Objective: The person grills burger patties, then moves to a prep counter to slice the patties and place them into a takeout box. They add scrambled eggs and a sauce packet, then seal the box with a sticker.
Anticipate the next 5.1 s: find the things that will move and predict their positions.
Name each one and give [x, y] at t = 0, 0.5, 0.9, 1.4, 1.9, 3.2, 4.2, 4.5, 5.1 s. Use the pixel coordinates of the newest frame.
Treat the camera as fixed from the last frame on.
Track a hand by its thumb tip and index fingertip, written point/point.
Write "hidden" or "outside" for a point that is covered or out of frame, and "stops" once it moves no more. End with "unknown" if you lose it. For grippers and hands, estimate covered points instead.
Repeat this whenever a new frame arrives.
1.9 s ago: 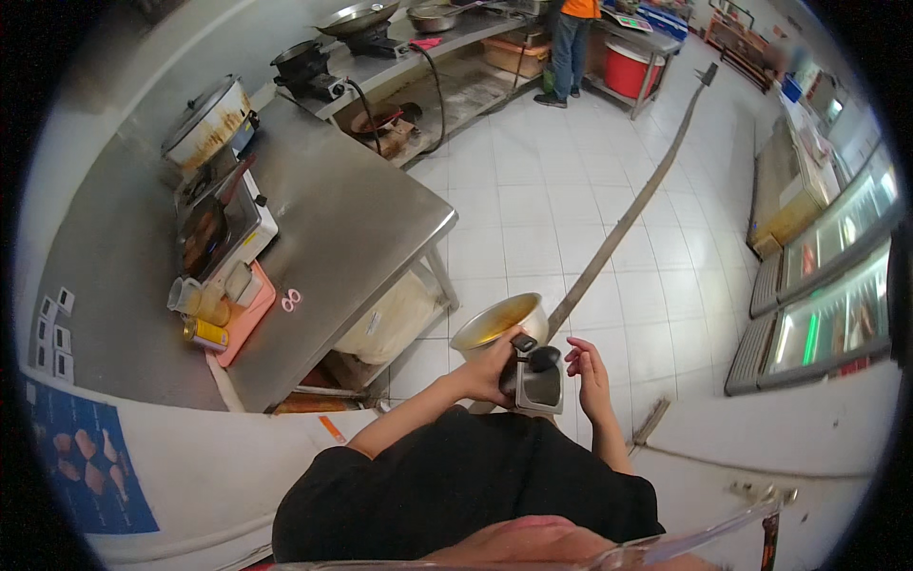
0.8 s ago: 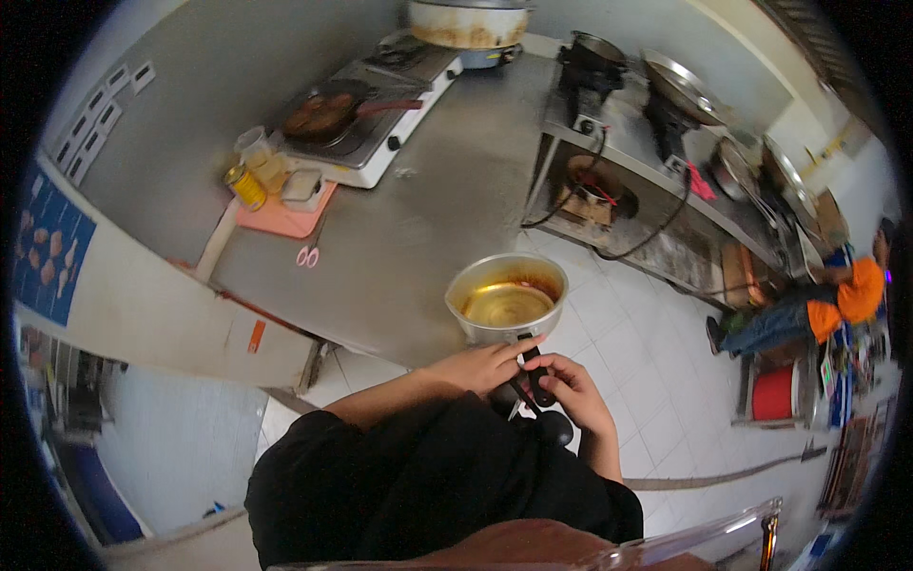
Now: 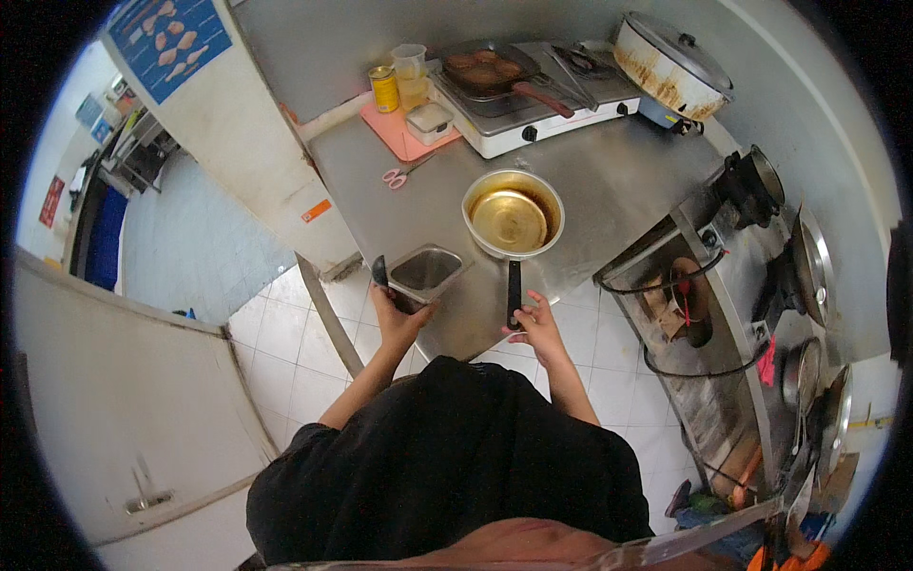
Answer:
small rectangular steel container: [427, 273] [431, 249] stops
black plastic spoon: [384, 284] [401, 256] [431, 283] [484, 252] [471, 241] [454, 300] [465, 315] stops
long metal tongs: [568, 83] [568, 83] [568, 83] [568, 83] [568, 83] [652, 130] [636, 176] [661, 75] [591, 50]
left hand: [434, 304]/[393, 273] [438, 292]/[402, 280] [469, 322]/[446, 312] [505, 287]/[493, 279] [502, 263]/[493, 258] [490, 300]/[480, 302] [503, 328]/[487, 329] [504, 329]/[486, 331] [511, 330]/[490, 335]
right hand: [517, 313]/[525, 293] [509, 329]/[514, 312] [536, 296]/[523, 296] [586, 250]/[574, 252] [589, 169]/[597, 158] [659, 186]/[664, 173] [651, 228]/[656, 213] [677, 127]/[678, 106] [618, 57]/[607, 45]

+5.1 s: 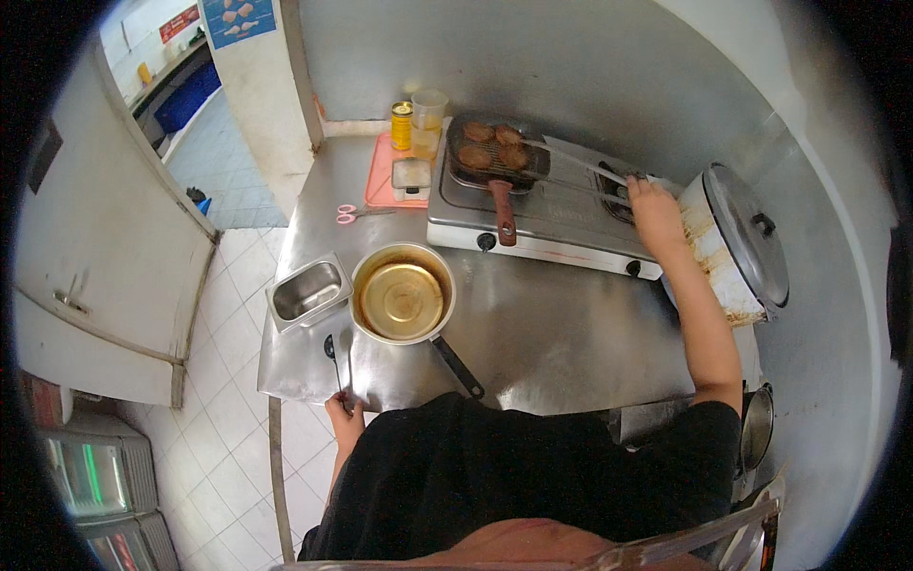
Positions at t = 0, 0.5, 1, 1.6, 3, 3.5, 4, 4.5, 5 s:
black plastic spoon: [335, 367] [334, 369] [335, 367] [324, 380] [314, 399] stops
long metal tongs: [578, 171] [567, 181] [588, 179] [568, 163] [557, 148] [539, 164] [537, 145] [539, 152] [522, 147]
brown burger patty: [514, 157] [507, 152] [512, 145] [471, 136] [471, 136] [471, 136] [471, 136] [471, 136] [455, 135]
brown burger patty: [506, 136] [506, 136] [506, 136] [506, 136] [506, 136] [506, 136] [506, 136] [506, 136] [473, 130]
brown burger patty: [474, 156] [474, 156] [474, 156] [474, 156] [474, 156] [470, 152] [477, 129] stops
left hand: [358, 404]/[340, 394] [356, 405]/[338, 394] [358, 403]/[340, 393] [351, 413]/[332, 404] [345, 428]/[326, 421] stops
right hand: [642, 201]/[636, 180] [625, 214]/[621, 194] [635, 215]/[635, 219] [600, 200]/[601, 204] [610, 182]/[607, 151] [608, 193]/[599, 171] [596, 181]/[592, 160] [597, 197]/[593, 169] [579, 185]/[575, 163]

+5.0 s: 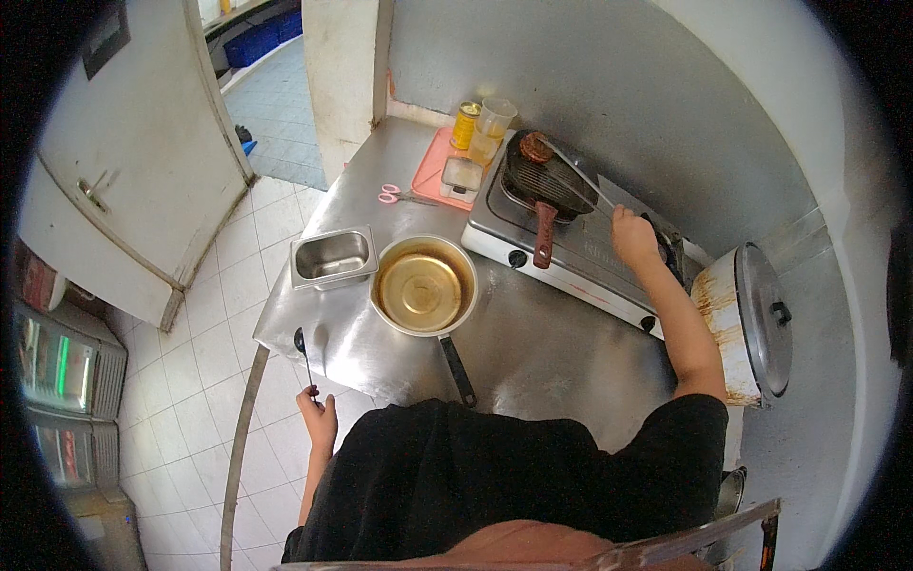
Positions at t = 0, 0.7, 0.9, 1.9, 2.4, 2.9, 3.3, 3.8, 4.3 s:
black plastic spoon: [305, 361] [316, 336] [314, 334] [353, 324] stops
long metal tongs: [576, 177] [595, 195] [592, 192] [578, 200] [577, 201] [578, 209] [578, 205] [575, 203] [607, 179]
brown burger patty: [535, 146] [574, 158] [574, 158] [543, 157] [566, 162] [587, 158] [581, 158] [568, 162] [587, 128]
brown burger patty: [535, 148] [573, 161] [575, 161] [547, 158] [569, 165] [589, 160] [583, 159] [572, 164] [590, 131]
brown burger patty: [534, 151] [568, 162] [568, 162] [556, 160] [563, 163] [564, 161] [563, 161] [565, 162] [595, 126]
brown burger patty: [536, 143] [565, 153] [563, 153] [544, 153] [550, 155] [549, 155] [549, 156] [551, 156] [585, 115]
left hand: [329, 398]/[312, 387] [334, 378]/[319, 365] [332, 375]/[317, 362] [353, 362]/[344, 340] [489, 311]/[485, 304] [508, 255]/[513, 265] [519, 270]/[504, 266] [461, 374]/[459, 360] [363, 377]/[359, 372]
right hand: [619, 229]/[621, 207] [617, 238]/[621, 254] [611, 234]/[616, 250] [599, 245]/[615, 242] [594, 247]/[611, 250] [590, 250]/[607, 254] [589, 251]/[604, 250] [581, 243]/[604, 254] [610, 233]/[626, 251]

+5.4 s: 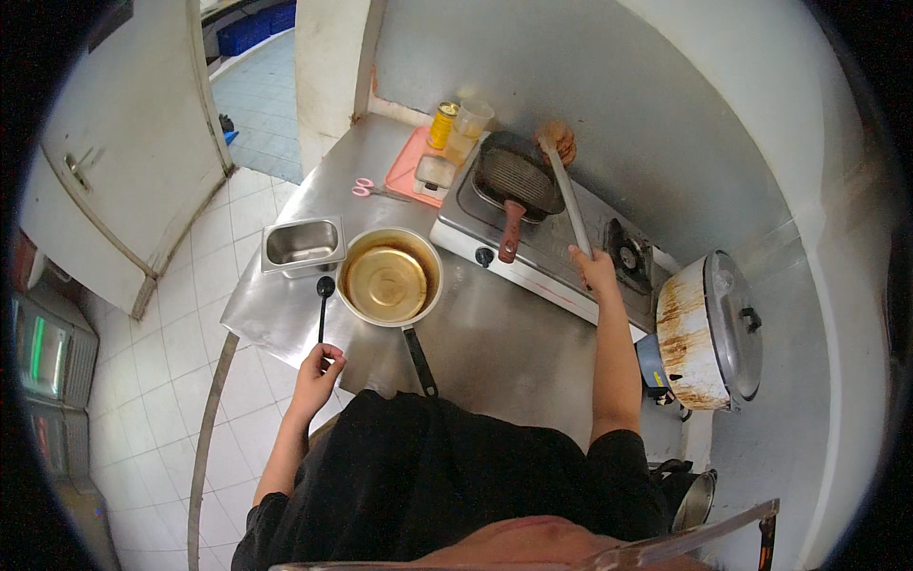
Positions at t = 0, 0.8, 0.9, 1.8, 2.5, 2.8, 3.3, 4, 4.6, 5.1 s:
long metal tongs: [569, 200] [566, 195] [565, 194] [538, 226] [179, 367] [103, 480] hidden hidden hidden hidden
brown burger patty: [556, 141] [553, 149] [553, 146] [497, 150] [125, 352] [81, 491] hidden hidden hidden hidden
brown burger patty: [559, 144] [555, 151] [555, 149] [499, 153] [128, 354] [82, 491] hidden hidden hidden hidden
brown burger patty: [562, 147] [557, 154] [557, 151] [500, 156] [131, 355] [84, 490] hidden hidden hidden hidden
brown burger patty: [553, 138] [551, 147] [551, 144] [497, 145] [121, 349] [80, 491] hidden hidden hidden hidden
left hand: [343, 362]/[339, 358] [344, 396]/[339, 393] [344, 395]/[338, 392] [275, 412]/[267, 411] [233, 528]/[234, 526] outside outside outside unknown
right hand: [569, 249]/[579, 263] [569, 245]/[576, 261] [569, 244]/[576, 259] [556, 286]/[564, 298] [229, 404]/[245, 400] [128, 480]/[131, 471] unknown

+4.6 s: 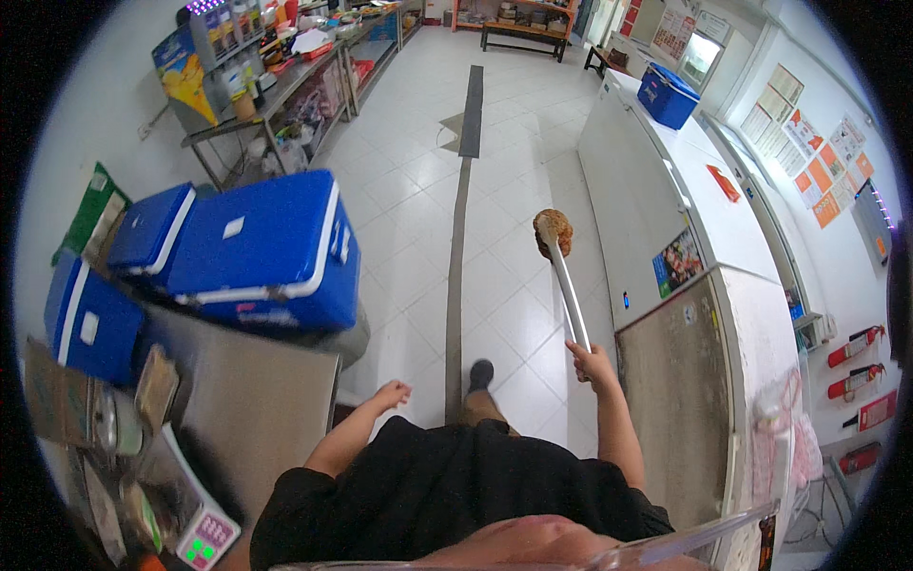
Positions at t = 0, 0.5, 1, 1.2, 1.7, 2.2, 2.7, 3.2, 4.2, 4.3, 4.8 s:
long metal tongs: [568, 293] [543, 141] [514, 88] [500, 72] [458, 35] [442, 23] [416, 8] [396, 3] [373, 11] stops
brown burger patty: [553, 233] [525, 91] [500, 52] [486, 40] [446, 13] [431, 5] outside outside [360, 8] stops
brown burger patty: [555, 236] [526, 91] [500, 52] [487, 40] [446, 13] [431, 5] outside outside [362, 7] stops
brown burger patty: [556, 238] [529, 98] [504, 57] [490, 45] [449, 17] [434, 8] outside outside [362, 9] stops
brown burger patty: [551, 228] [523, 90] [499, 51] [485, 39] [445, 13] [431, 5] outside outside [360, 8] stops
steel tray of fried chicken: hidden hidden [361, 8] [361, 8] [361, 8] [361, 8] [361, 8] [361, 8] [366, 17] [366, 17] [355, 27]
left hand: [403, 391]/[402, 393] [365, 341]/[360, 349] [380, 158]/[376, 164] [384, 126]/[381, 131] [363, 134]/[359, 141] [385, 45]/[384, 47] [370, 36]/[369, 39] [367, 18]/[366, 25] [376, 27]/[376, 27] [375, 27]/[375, 26] [360, 33]/[362, 32]
right hand: [564, 340]/[572, 350] [544, 168]/[553, 177] [514, 103]/[521, 109] [501, 84]/[507, 89] [460, 44]/[464, 47] [443, 29]/[446, 32] [419, 14]/[423, 15] [401, 7]/[405, 8] [384, 10]/[387, 12] stops

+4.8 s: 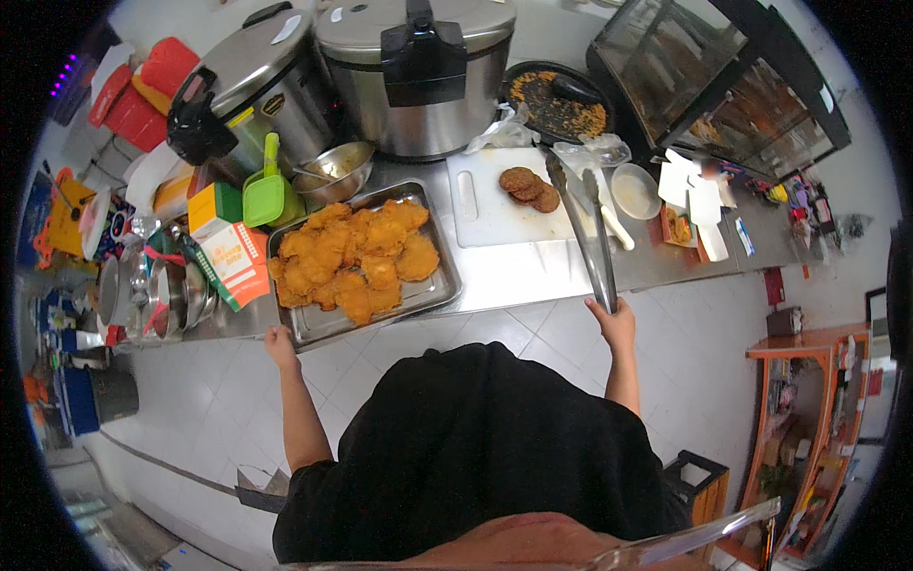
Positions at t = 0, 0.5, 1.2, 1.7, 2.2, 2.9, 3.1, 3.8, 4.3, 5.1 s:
long metal tongs: [589, 231] [566, 246] [490, 232] [445, 234] [478, 214] [487, 215] [478, 207] [455, 228] [480, 234] [494, 232]
brown burger patty: [524, 186] [524, 186] [524, 186] [524, 186] [524, 186] [525, 184] [524, 175] [513, 147] stops
brown burger patty: [515, 180] [515, 180] [515, 180] [515, 180] [515, 180] [519, 179] [515, 172] [499, 164] stops
left hand: [282, 327]/[282, 335] [299, 327]/[282, 325] [490, 286]/[488, 280] [461, 291]/[436, 285] [446, 268]/[421, 239] [440, 256]/[431, 230] [430, 247]/[421, 234] [426, 278]/[404, 261] [439, 284]/[422, 269] [480, 291]/[450, 285]
right hand: [587, 302]/[605, 307] [567, 312]/[601, 304] [527, 294]/[534, 258] [592, 234]/[600, 217] [594, 242]/[603, 223] [595, 242]/[603, 224] [596, 240]/[604, 223] [602, 256]/[609, 244] [598, 264]/[605, 249] [602, 246]/[612, 234]

